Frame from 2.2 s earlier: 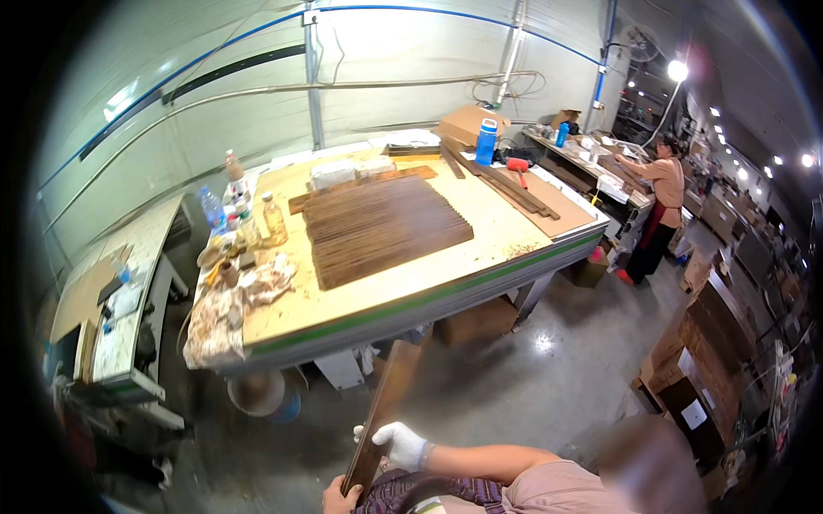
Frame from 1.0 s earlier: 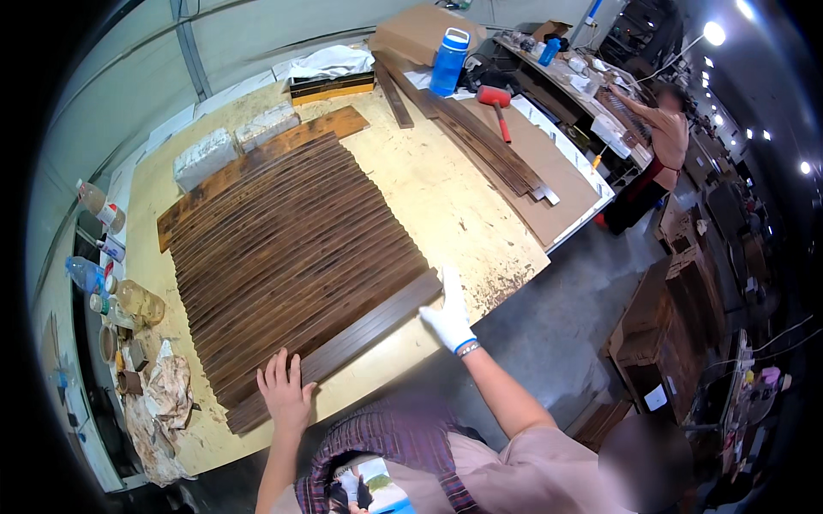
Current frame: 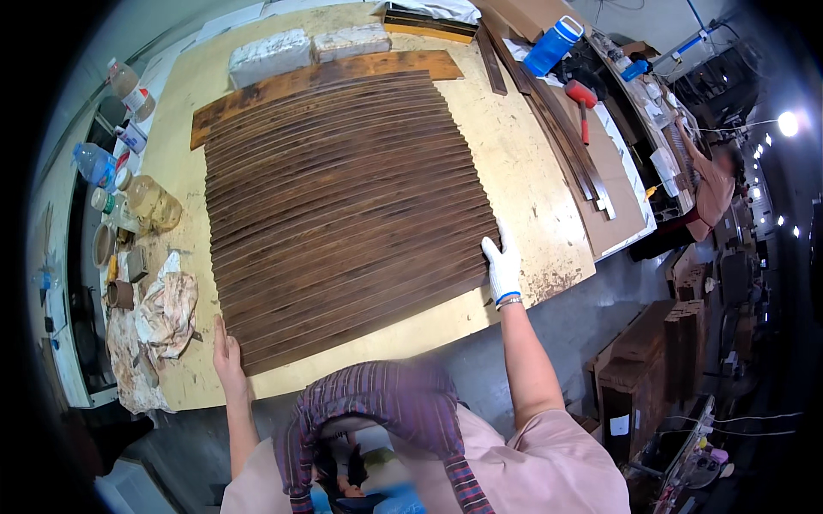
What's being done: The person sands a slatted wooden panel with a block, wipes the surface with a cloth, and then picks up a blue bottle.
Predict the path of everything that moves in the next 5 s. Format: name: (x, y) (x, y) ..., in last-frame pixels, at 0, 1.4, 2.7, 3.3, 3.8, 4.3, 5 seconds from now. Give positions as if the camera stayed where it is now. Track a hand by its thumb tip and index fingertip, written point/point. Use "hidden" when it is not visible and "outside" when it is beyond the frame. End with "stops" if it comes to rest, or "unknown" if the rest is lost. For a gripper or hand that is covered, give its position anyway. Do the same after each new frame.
small sanding block: (145, 368) (145, 368) (145, 368) (146, 348) (148, 348) (140, 345) (121, 314)
left hand: (226, 337)/(221, 319) (269, 304)/(245, 268) (161, 363)/(146, 358) (155, 359)/(144, 354) (155, 359)/(147, 358) (147, 356)/(142, 353) (121, 332)/(122, 323)
right hand: (483, 240)/(498, 220) (322, 275)/(326, 222) (328, 277)/(316, 227) stops

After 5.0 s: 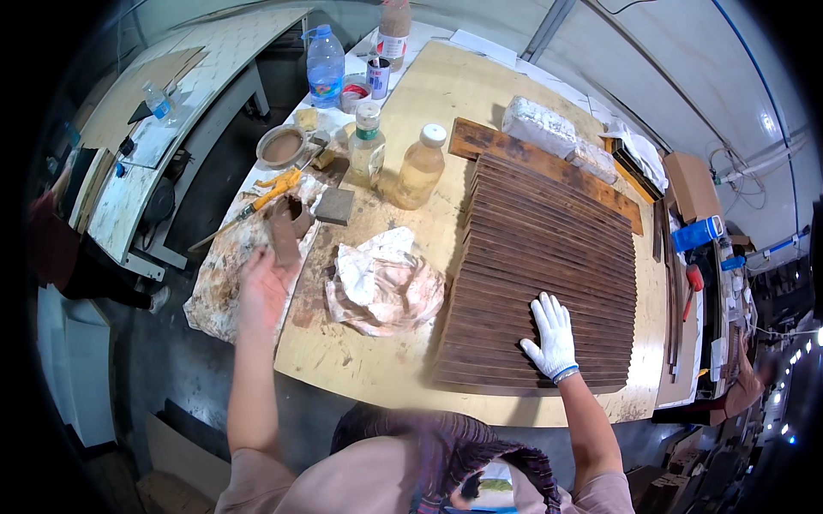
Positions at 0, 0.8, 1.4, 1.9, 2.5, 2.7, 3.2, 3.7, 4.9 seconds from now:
small sanding block: (283, 234) (284, 148) (287, 149) (331, 200) (397, 311) (403, 300) (395, 305) (387, 305) (359, 280)
left hand: (268, 250)/(272, 242) (277, 157)/(277, 145) (276, 156)/(277, 140) (309, 198)/(322, 190) (378, 318)/(393, 308) (332, 301)/(337, 299) (262, 285)/(260, 279) (254, 302)/(250, 291) (252, 229)/(251, 226)

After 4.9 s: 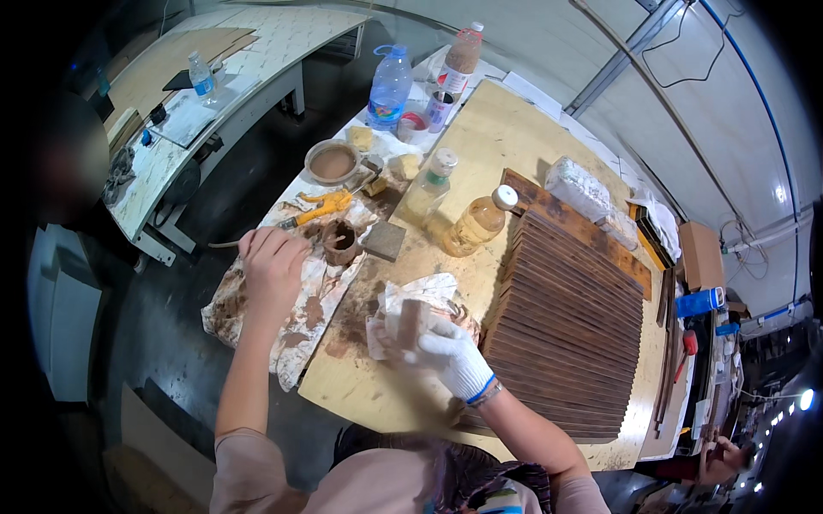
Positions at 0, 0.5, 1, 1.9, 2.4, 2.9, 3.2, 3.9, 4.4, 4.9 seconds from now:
small sanding block: (411, 325) (391, 300) (382, 276) (362, 250) (367, 256) (366, 254) (368, 258) (386, 279) (444, 309) (482, 339)
paste-coated metal scraper blade: hidden (341, 237) (340, 237) (337, 260) (337, 250) (346, 262) (349, 270) (293, 266) (314, 258) (329, 242)
left hand: (304, 251)/(303, 249) (332, 238)/(335, 240) (329, 235)/(328, 237) (324, 275)/(324, 275) (328, 269)/(327, 271) (334, 277)/(332, 281) (337, 282)/(334, 288) (282, 291)/(280, 293) (299, 271)/(297, 270) (309, 252)/(310, 255)
right hand: (421, 337)/(408, 318) (401, 309)/(398, 305) (394, 282)/(392, 283) (378, 252)/(369, 246) (384, 258)/(374, 256) (382, 254)/(373, 253) (382, 258)/(372, 258) (406, 281)/(386, 269) (465, 315)/(439, 298) (504, 346)/(479, 326)

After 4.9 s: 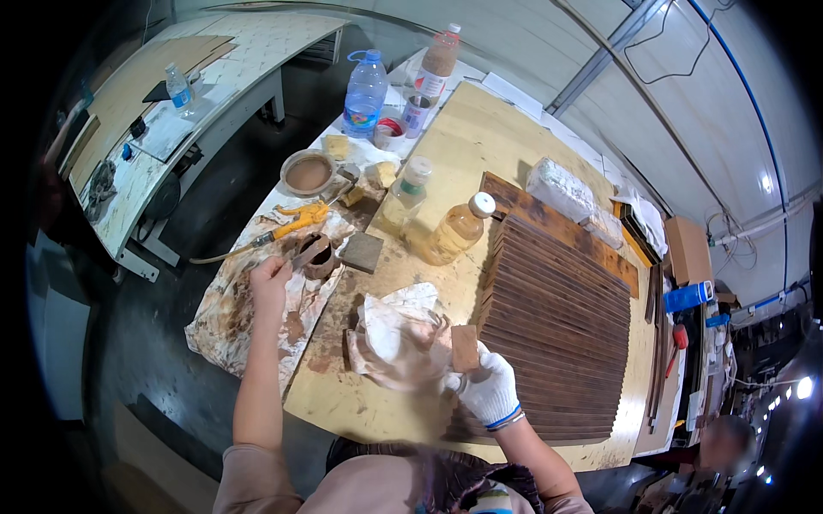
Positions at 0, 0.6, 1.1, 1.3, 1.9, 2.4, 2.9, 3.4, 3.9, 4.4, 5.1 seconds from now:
small sanding block: (464, 348) (513, 379) (507, 385) (488, 377) (350, 274) (333, 269) (341, 278) (335, 266) (330, 275) (350, 286) (436, 317)
left hand: (288, 265)/(289, 268) (380, 354)/(381, 333) (390, 348)/(393, 322) (340, 317)/(333, 297) (296, 276)/(296, 282) (300, 278)/(297, 281) (299, 265)/(295, 267) (304, 277)/(303, 281) (300, 265)/(295, 268) (298, 264)/(295, 267) (304, 283)/(302, 281)
right hand: (487, 356)/(461, 335) (526, 386)/(510, 370) (522, 395)/(502, 376) (506, 384)/(483, 366) (367, 275)/(357, 279) (349, 271)/(341, 273) (359, 279)/(343, 280) (352, 268)/(346, 270) (348, 277)/(337, 281) (367, 290)/(347, 280) (454, 330)/(435, 318)

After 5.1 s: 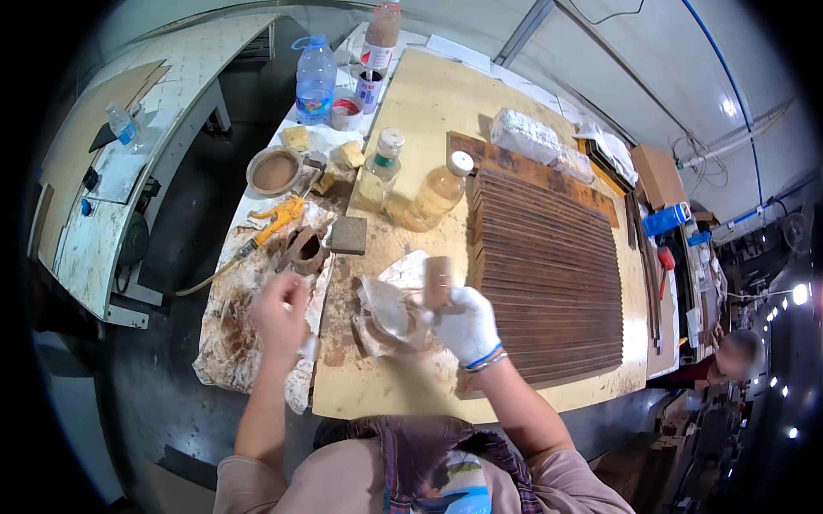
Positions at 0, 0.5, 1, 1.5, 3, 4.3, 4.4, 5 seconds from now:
small sanding block: (437, 283) (523, 319) (558, 355) (491, 369) (582, 345) (627, 358) stops
crumpled stained white cloth: (401, 308) (401, 308) (381, 316) (377, 375) (381, 384) (377, 379) (376, 378) (370, 374)
left hand: (300, 282)/(296, 281) (361, 314)/(358, 296) (361, 315)/(372, 291) (441, 401)/(443, 388) (422, 400)/(420, 389) (408, 398)/(404, 386) (408, 398)/(404, 386) (404, 395)/(396, 381)
right hand: (457, 292)/(436, 284) (535, 329)/(517, 316) (564, 362)/(555, 351) (486, 381)/(505, 362) (579, 353)/(583, 347) (620, 360)/(628, 357) (620, 360)/(628, 357) (624, 367)/(626, 361)

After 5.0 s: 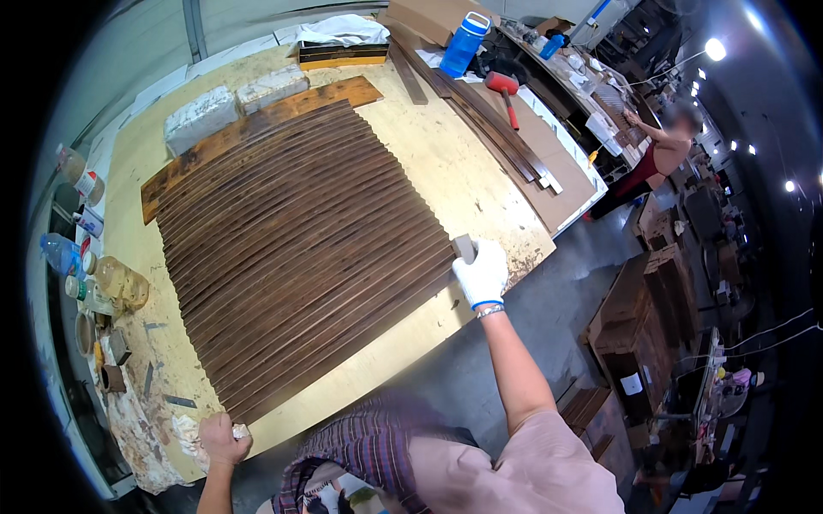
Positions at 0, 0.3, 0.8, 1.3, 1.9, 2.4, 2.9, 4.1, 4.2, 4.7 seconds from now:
small sanding block: (464, 249) (430, 265) (475, 245) (388, 303) (233, 399) (244, 337) (271, 297) (228, 307) (285, 266) (303, 234)
left hand: (246, 433)/(228, 427) (247, 435)/(229, 429) (248, 434)/(230, 428) (247, 435)/(231, 428) (252, 432)/(237, 425) (260, 434)/(247, 421) (259, 430)/(249, 423) (250, 435)/(241, 426) (249, 437)/(239, 429) (239, 437)/(229, 430)
right hand: (467, 257)/(469, 246) (429, 276)/(436, 257) (470, 256)/(477, 241) (388, 313)/(394, 295) (244, 411)/(241, 395) (244, 350)/(252, 334) (264, 309)/(280, 303) (233, 318)/(236, 302) (286, 276)/(292, 261) (314, 241)/(303, 234)

